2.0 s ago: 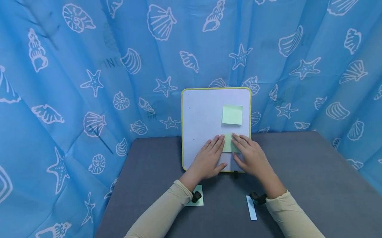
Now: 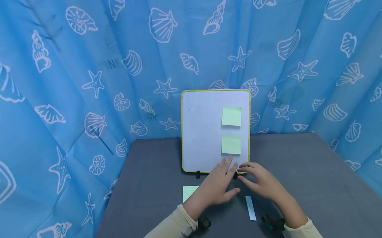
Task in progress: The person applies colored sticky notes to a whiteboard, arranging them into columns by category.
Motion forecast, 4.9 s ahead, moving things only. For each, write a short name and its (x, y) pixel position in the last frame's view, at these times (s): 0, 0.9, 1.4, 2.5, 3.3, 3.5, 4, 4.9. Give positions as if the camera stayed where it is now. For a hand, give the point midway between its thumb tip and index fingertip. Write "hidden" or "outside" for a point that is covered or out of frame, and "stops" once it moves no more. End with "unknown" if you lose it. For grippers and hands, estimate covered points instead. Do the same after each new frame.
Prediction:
left hand: (243, 176) (248, 201) (248, 208) (251, 211) stops
right hand: (241, 175) (250, 198) (250, 204) (250, 209) (251, 209) (251, 209) (252, 208) (255, 205)

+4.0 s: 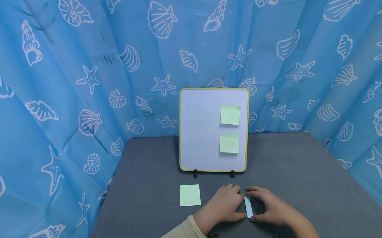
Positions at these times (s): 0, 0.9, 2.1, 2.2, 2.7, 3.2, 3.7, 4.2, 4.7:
blue sticky note strip: (248, 207) (249, 203) (252, 198) (252, 198) (252, 196) (253, 193) (254, 189) (257, 177) (253, 170)
left hand: (251, 208) (250, 210) (254, 228) (254, 228) (255, 228) (254, 228) (253, 229) (253, 230) (257, 224)
right hand: (249, 207) (253, 203) (257, 195) (257, 195) (259, 192) (260, 189) (262, 184) (266, 173) (261, 166)

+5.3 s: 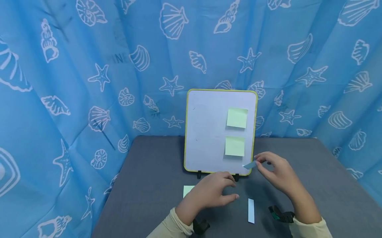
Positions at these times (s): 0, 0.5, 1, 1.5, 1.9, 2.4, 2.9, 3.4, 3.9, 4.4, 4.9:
blue sticky note strip: (251, 165) (238, 150) (230, 132) (225, 120) (219, 113) (212, 110) (209, 111) (209, 114) (210, 116) stops
left hand: (241, 193) (229, 176) (221, 157) (221, 141) (217, 130) (211, 121) (209, 119) (209, 119) (210, 122) stops
right hand: (259, 162) (249, 150) (241, 133) (236, 120) (229, 113) (222, 110) (217, 111) (217, 114) (216, 119) (215, 121) (216, 118)

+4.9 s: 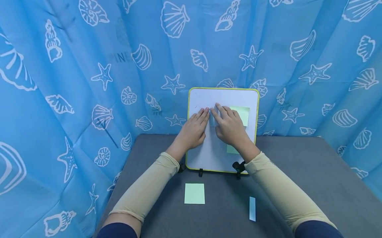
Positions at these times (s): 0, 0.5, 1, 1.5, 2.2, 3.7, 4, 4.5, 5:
right hand: (218, 116) (218, 116) (218, 117) (218, 117) (218, 117) (237, 150) (246, 159) (253, 166) (254, 169)

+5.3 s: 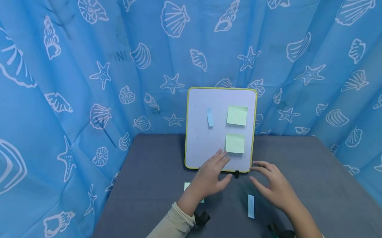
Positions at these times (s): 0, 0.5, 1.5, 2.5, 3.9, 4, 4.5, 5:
left hand: (235, 166) (249, 188) (254, 204) (256, 209) (252, 211) stops
right hand: (253, 175) (258, 191) (256, 211) (255, 212) (251, 213) stops

